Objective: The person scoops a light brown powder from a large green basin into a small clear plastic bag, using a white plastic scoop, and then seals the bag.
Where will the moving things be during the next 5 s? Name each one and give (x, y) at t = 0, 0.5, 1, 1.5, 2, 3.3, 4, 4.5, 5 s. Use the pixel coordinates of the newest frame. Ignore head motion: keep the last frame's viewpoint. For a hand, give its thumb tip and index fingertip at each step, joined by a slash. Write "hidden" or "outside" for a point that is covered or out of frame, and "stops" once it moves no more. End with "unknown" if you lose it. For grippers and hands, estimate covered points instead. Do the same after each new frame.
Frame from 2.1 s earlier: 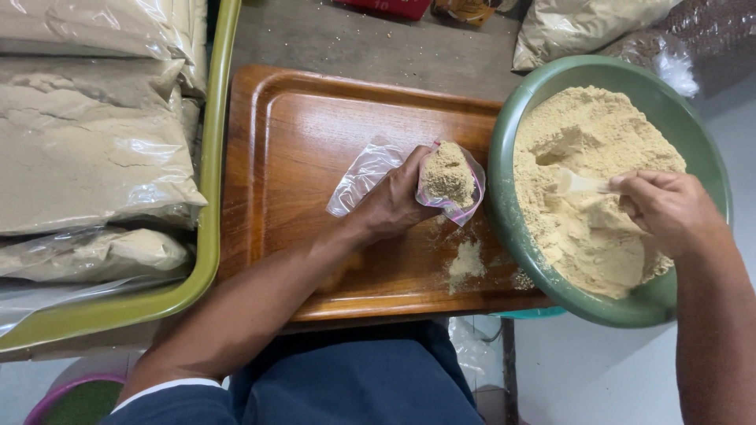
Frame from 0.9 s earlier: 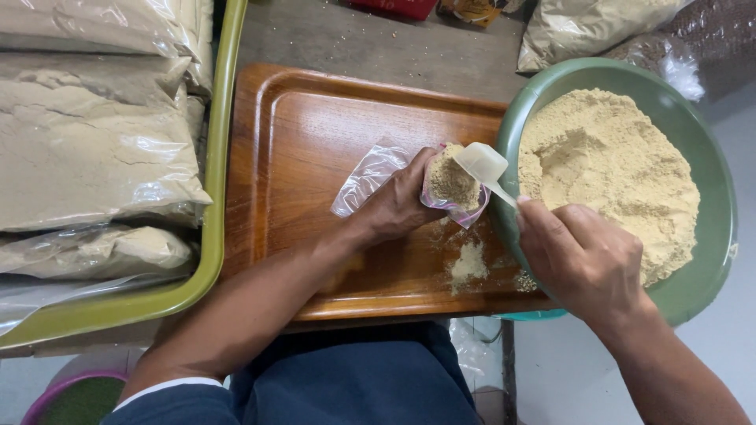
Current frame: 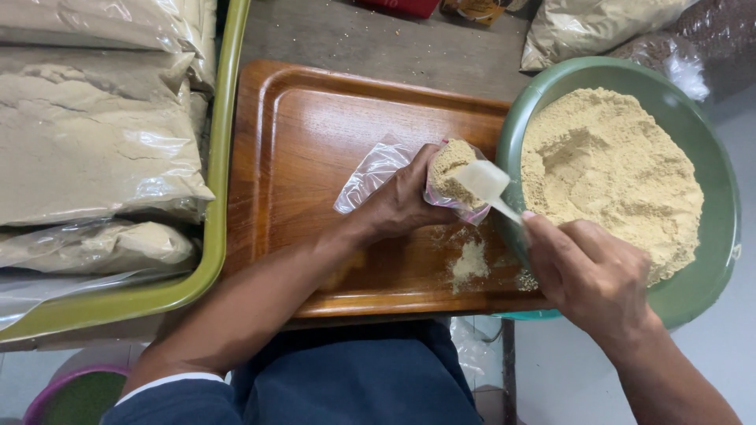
white plastic scoop: (489, 188) (482, 190) (470, 188) (472, 186) (481, 183) (483, 178) (479, 180) (479, 183) (480, 187)
left hand: (464, 225)/(460, 146) (466, 224)/(460, 151) (465, 212)/(463, 156) (461, 214)/(456, 153) (465, 216)/(460, 156) (465, 221)/(461, 160) stops
right hand: (532, 232)/(529, 217) (527, 231)/(524, 215) (513, 222)/(511, 216) (515, 221)/(515, 212) (530, 221)/(528, 211) (527, 219)/(527, 206) (517, 213)/(516, 207) (518, 217)/(517, 208) (524, 217)/(516, 211)

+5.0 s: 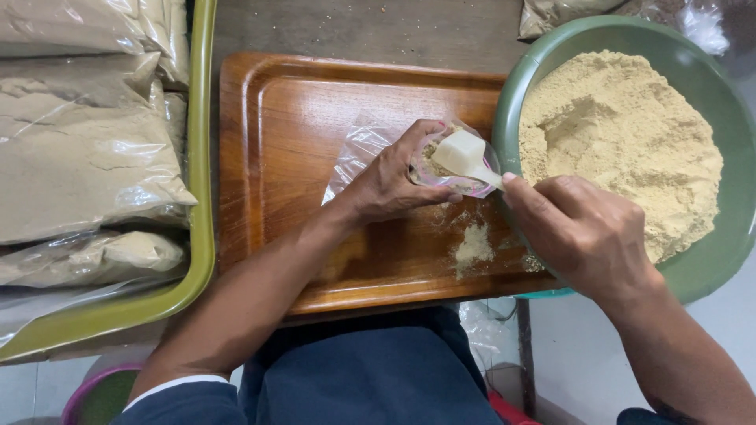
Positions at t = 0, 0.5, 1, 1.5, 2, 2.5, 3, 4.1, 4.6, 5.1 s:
white plastic scoop: (468, 159) (474, 160) (471, 162) (458, 173) (454, 172) (473, 167) (595, 142) (589, 125) (576, 155) (566, 175)
left hand: (456, 201)/(450, 138) (458, 203)/(456, 130) (456, 202)/(453, 135) (456, 203)/(449, 134) (459, 214)/(450, 115) (458, 200)/(462, 145) (449, 196)/(460, 147) (453, 197)/(452, 166) (458, 200)/(454, 162) (463, 201)/(460, 151)
right hand: (516, 189)/(506, 183) (523, 193)/(514, 184) (516, 200)/(515, 184) (502, 209)/(497, 190) (471, 201)/(479, 198) (506, 204)/(501, 194) (630, 177)/(634, 170) (609, 156)/(609, 151) (603, 170)/(602, 166) (589, 176)/(597, 210)

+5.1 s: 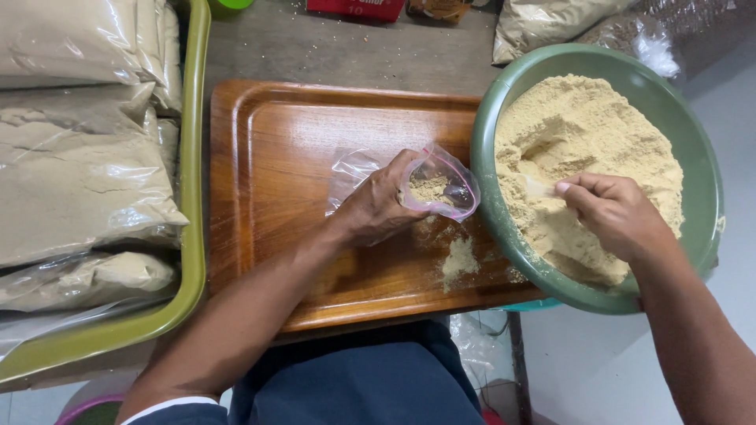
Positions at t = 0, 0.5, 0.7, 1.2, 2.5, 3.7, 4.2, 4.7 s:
white plastic scoop: (537, 187) (552, 174) (549, 167) (464, 178) (556, 190) (546, 183) (462, 188) (458, 191)
right hand: (559, 186)/(568, 218) (594, 180)/(585, 189) (594, 173)/(580, 185) (506, 191)/(495, 189) (581, 204)/(584, 206) (597, 187)/(600, 207) (505, 220)/(501, 204) (495, 219)/(491, 204)

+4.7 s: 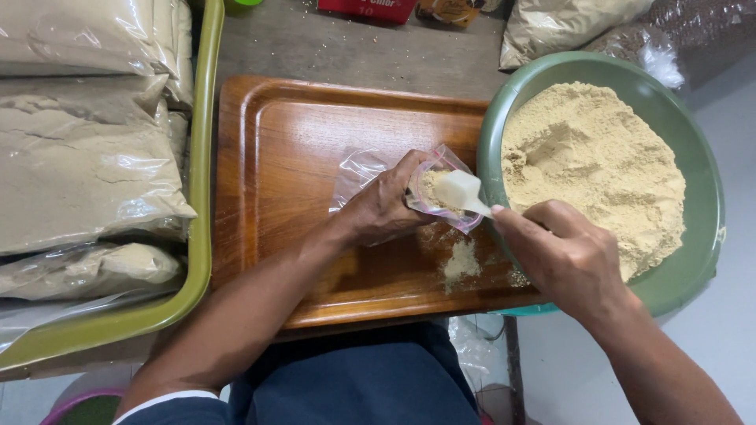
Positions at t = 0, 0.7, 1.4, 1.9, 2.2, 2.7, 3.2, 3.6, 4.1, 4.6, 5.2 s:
white plastic scoop: (464, 195) (462, 200) (457, 205) (446, 200) (443, 200) (470, 188) (522, 180) (522, 161) (542, 193) (555, 181) (477, 187)
left hand: (449, 221)/(445, 173) (446, 229)/(447, 169) (445, 234)/(444, 171) (451, 234)/(439, 170) (441, 237)/(441, 171) (444, 226)/(439, 164) stops
right hand: (500, 224)/(497, 209) (503, 229)/(499, 214) (497, 234)/(493, 218) (467, 225)/(472, 223) (461, 223)/(471, 229) (501, 221)/(503, 209) (546, 205)/(545, 194) (552, 180)/(549, 175) (573, 196)/(577, 217) (597, 188)/(603, 204) (519, 210)/(513, 205)

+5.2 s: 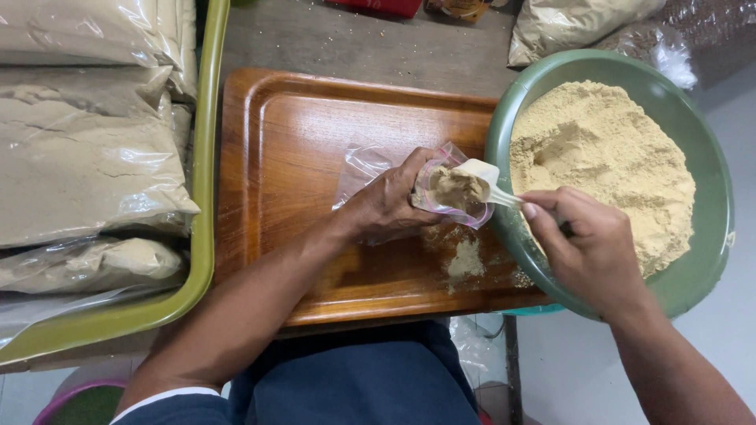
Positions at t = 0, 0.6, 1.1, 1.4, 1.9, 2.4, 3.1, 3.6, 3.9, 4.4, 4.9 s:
white plastic scoop: (484, 185) (466, 195) (471, 201) (465, 206) (441, 176) (432, 183) (444, 171) (438, 171) (445, 177) (431, 187) (441, 186)
small clear zip bag with pink seal: (449, 189) (449, 187) (448, 187) (447, 183) (431, 170) (426, 170) (433, 172) (432, 164) (436, 172) stops
left hand: (448, 220)/(452, 164) (453, 222)/(455, 166) (449, 226)/(452, 159) (444, 226)/(443, 164) (445, 206)/(435, 143) (440, 208)/(430, 142) (441, 206)/(430, 145) (444, 206)/(432, 142) (433, 227)/(435, 144) (423, 223)/(432, 160) (425, 224)/(438, 164)
right hand: (526, 210)/(521, 205) (506, 226)/(498, 213) (510, 235)/(502, 221) (482, 242)/(485, 230) (463, 193)/(463, 183) (442, 205)/(446, 195) (452, 196)/(456, 186) (453, 198)/(451, 182) (456, 199)/(457, 189) (441, 211)/(441, 200) (449, 217)/(453, 202)

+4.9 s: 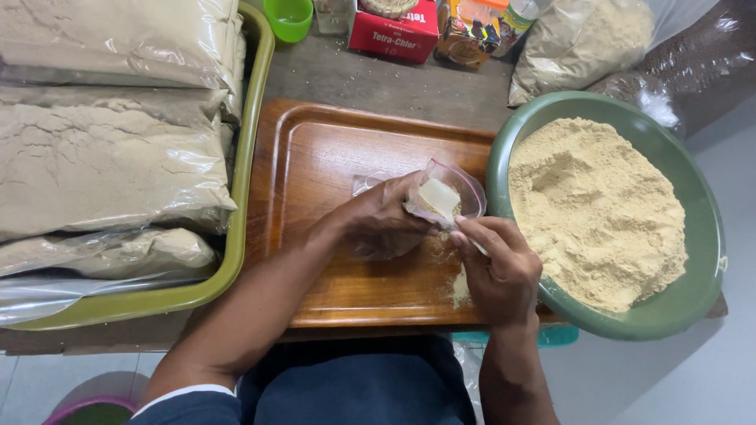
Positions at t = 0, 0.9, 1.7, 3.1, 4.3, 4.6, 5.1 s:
white plastic scoop: (446, 204) (574, 218) (556, 235) (549, 213) (502, 202) (473, 211) (461, 209)
small clear zip bag with pink seal: (442, 198) (446, 207) stops
left hand: (432, 242)/(444, 188) (437, 240)/(448, 196) (436, 244)/(448, 194) (443, 243)/(451, 196) (445, 241)/(454, 198) (440, 250)/(448, 202) (446, 248)/(450, 200)
right hand: (454, 233)/(457, 219) (617, 234)/(609, 225) (570, 236)/(561, 233) (580, 205)/(568, 208) (551, 194)/(531, 194) (515, 210)/(499, 201) (485, 247)/(477, 235)

